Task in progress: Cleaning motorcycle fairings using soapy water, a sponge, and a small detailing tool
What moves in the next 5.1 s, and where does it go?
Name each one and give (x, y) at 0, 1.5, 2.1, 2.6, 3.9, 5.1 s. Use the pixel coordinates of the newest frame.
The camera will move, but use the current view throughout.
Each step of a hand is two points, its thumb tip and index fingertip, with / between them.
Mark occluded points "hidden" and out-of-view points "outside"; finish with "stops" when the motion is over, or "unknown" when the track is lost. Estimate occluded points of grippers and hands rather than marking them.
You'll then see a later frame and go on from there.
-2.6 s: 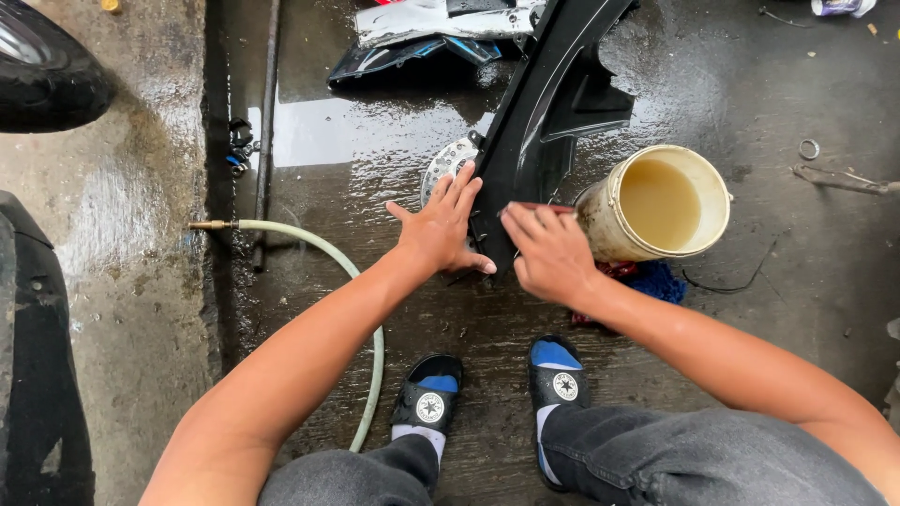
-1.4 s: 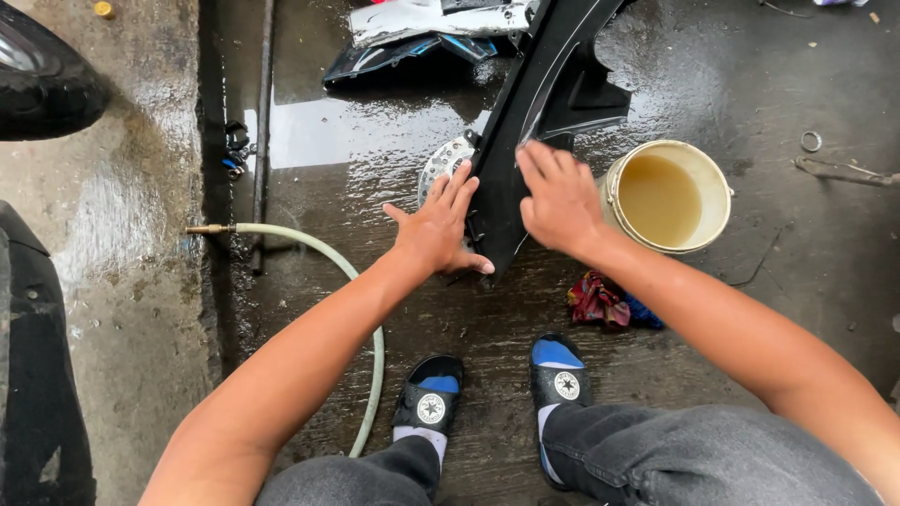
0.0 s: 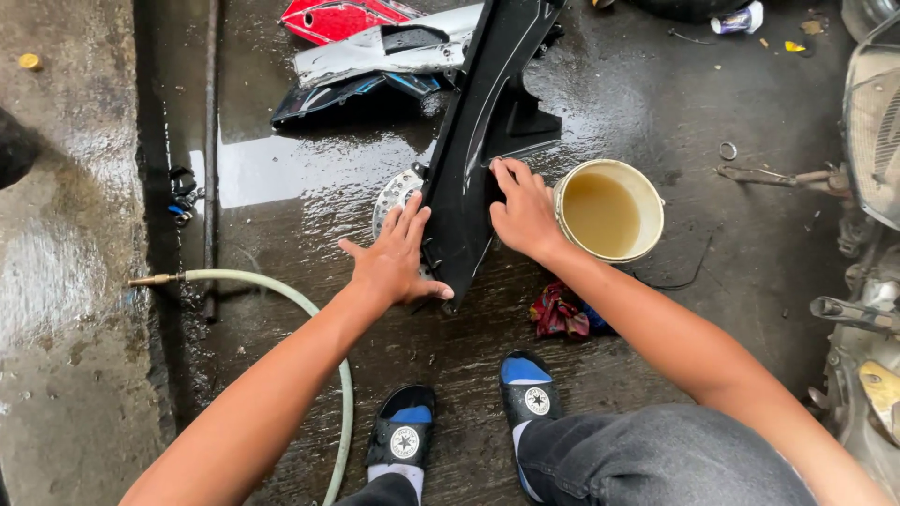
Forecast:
small red scrubbing pad: (496, 166) (486, 226) (469, 230) (476, 230) (460, 231) (454, 257)
right hand: (501, 208)/(494, 164) (516, 250)/(483, 221) (500, 241)/(467, 224) (509, 244)/(474, 227) (494, 237)/(457, 229) (484, 261)/(450, 256)

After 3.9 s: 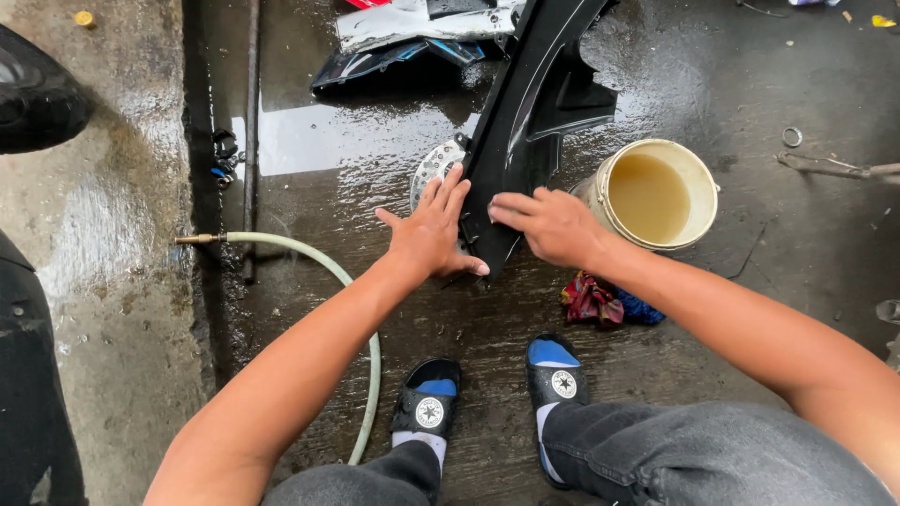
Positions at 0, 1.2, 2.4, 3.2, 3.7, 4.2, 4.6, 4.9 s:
small red scrubbing pad: (495, 212) (488, 238) (482, 214) (473, 207) (484, 230) (505, 192) (509, 168) (508, 164)
right hand: (530, 220)/(492, 209) (518, 244)/(483, 237) (512, 225)/(477, 210) (498, 223)/(468, 206) (515, 240)/(477, 227) (534, 208)/(500, 190) (539, 187)/(503, 166) (544, 186)/(504, 162)

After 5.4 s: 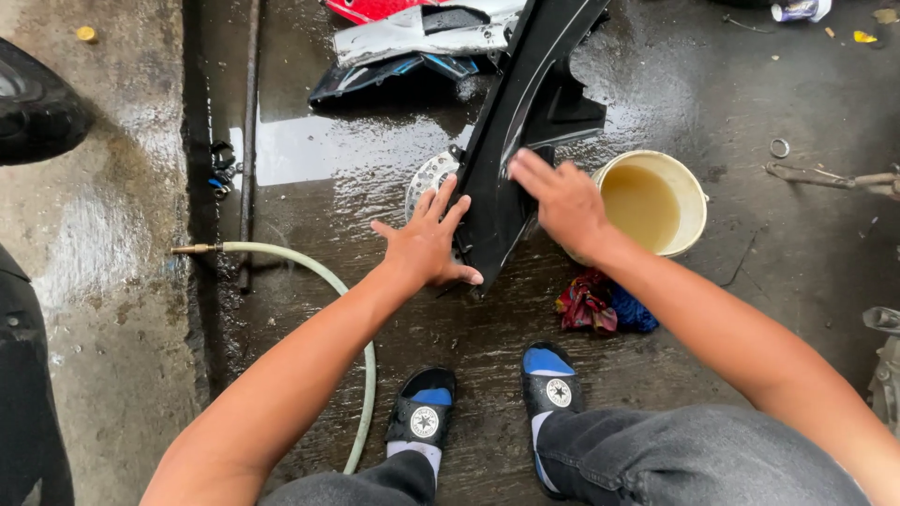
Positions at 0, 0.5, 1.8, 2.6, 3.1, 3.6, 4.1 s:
small red scrubbing pad: (513, 167) (520, 162) (533, 194) (508, 228) (527, 206) (499, 241) (495, 225)
right hand: (548, 191)/(511, 163) (536, 198)/(519, 155) (561, 227)/(532, 190) (543, 250)/(504, 227) (557, 232)/(524, 203) (535, 254)/(495, 238) (528, 239)/(495, 218)

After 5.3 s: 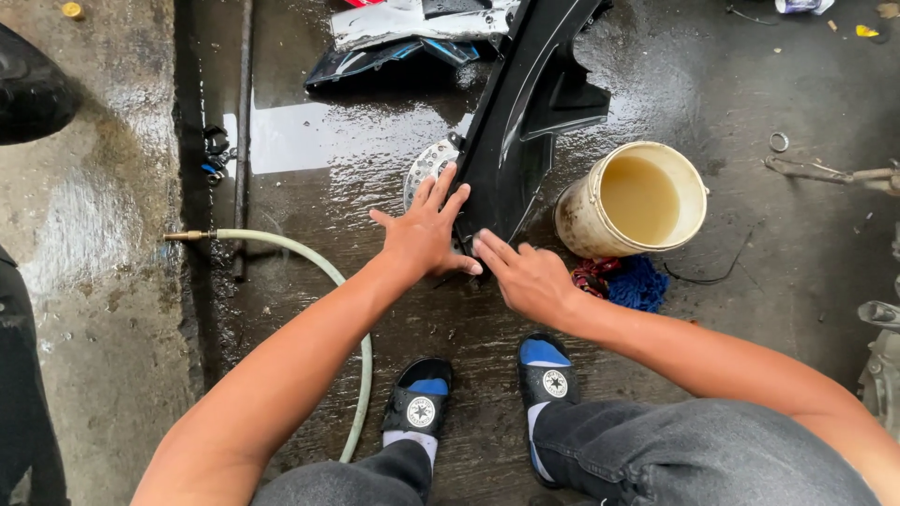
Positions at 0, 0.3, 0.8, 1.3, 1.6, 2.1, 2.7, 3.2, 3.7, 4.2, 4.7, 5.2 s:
small red scrubbing pad: (478, 243) (478, 254) (480, 245) (463, 201) (472, 167) (482, 148) (482, 160) (486, 172) (489, 207) (642, 177) (601, 129) (642, 171)
left hand: (475, 265)/(464, 189) (474, 265)/(462, 190) (473, 267)/(453, 189) (473, 262)/(448, 192) (475, 265)/(453, 193) (475, 268)/(461, 202) (474, 269)/(464, 206) (473, 270)/(464, 207) (472, 268)/(464, 205) (475, 268)/(468, 203) (478, 265)/(479, 198) (474, 277)/(476, 206)
right hand: (505, 269)/(478, 239) (505, 284)/(479, 252) (521, 258)/(479, 239) (496, 229)/(460, 202) (501, 190)/(474, 162) (505, 176)/(484, 143) (504, 189)/(483, 159) (507, 193)/(485, 170) (514, 223)/(487, 215) (628, 196)/(626, 199) (586, 149)/(559, 150) (631, 191)/(621, 198)

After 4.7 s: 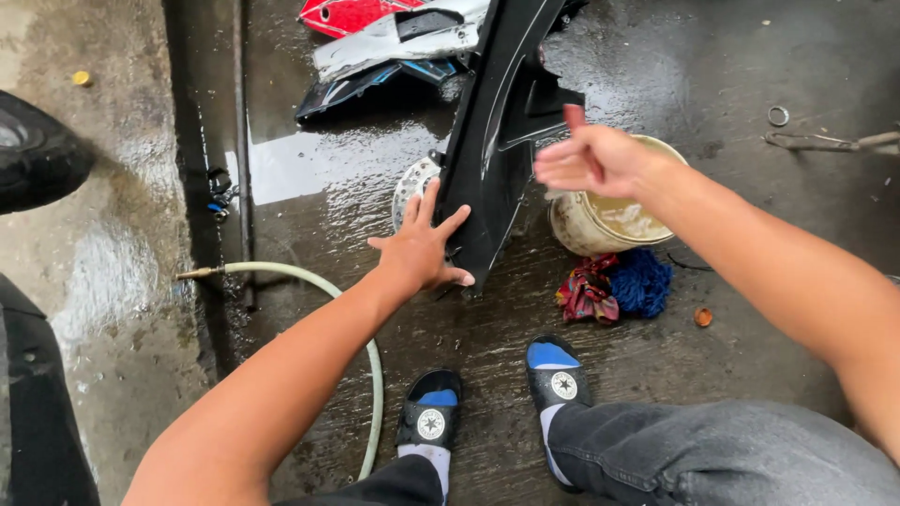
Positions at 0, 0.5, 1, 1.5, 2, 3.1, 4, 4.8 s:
long black motorcycle fairing: (502, 124) (500, 130) (500, 125) (491, 123) (502, 123) (454, 184) (461, 201) (454, 204)
small red scrubbing pad: (578, 126) (632, 161) (592, 141) (536, 157) (548, 169) (497, 244) (488, 213) (462, 247)
left hand: (469, 275)/(464, 208) (465, 287)/(461, 217) (466, 285)/(466, 212) (473, 283)/(464, 212) (522, 231)/(482, 161) (474, 260)/(402, 169) (463, 279)/(443, 206) (469, 286)/(439, 212)
right hand: (566, 148)/(540, 151) (622, 183)/(614, 191) (574, 154)/(548, 159) (526, 173)/(530, 161) (535, 179)/(536, 171) (492, 265)/(490, 252) (509, 215)/(492, 215) (484, 245)/(460, 244)

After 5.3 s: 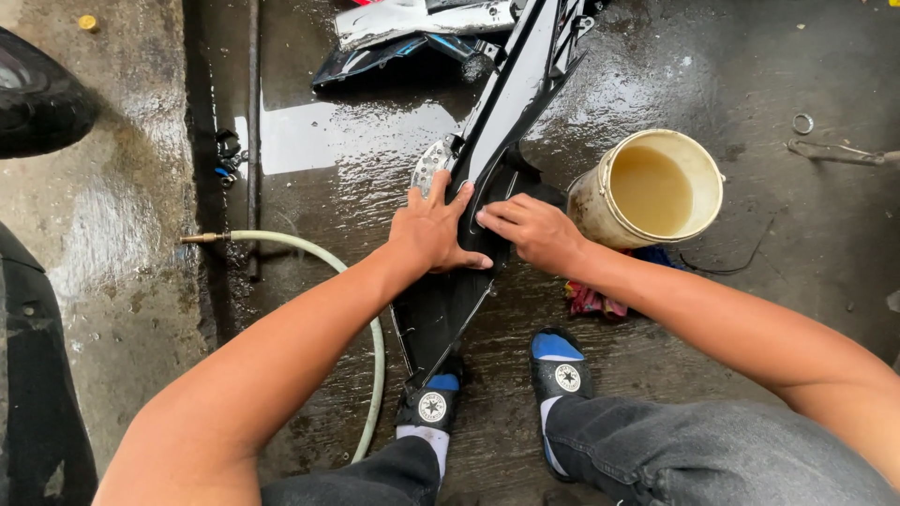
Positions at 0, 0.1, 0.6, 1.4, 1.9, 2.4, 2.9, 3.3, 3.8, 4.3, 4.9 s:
small red scrubbing pad: (482, 216) (487, 189) (495, 182) (507, 215) (518, 213) (525, 211) (490, 200) (480, 212) (522, 194) (554, 189) (541, 195)
right hand: (510, 219)/(476, 212) (512, 201)/(480, 182) (517, 189)/(491, 179) (529, 218)/(506, 220) (544, 217)/(518, 218) (554, 213)/(523, 216) (507, 199)/(489, 198) (507, 218)/(477, 210) (495, 207)/(477, 194) (541, 217)/(524, 191) (531, 237)/(514, 196)

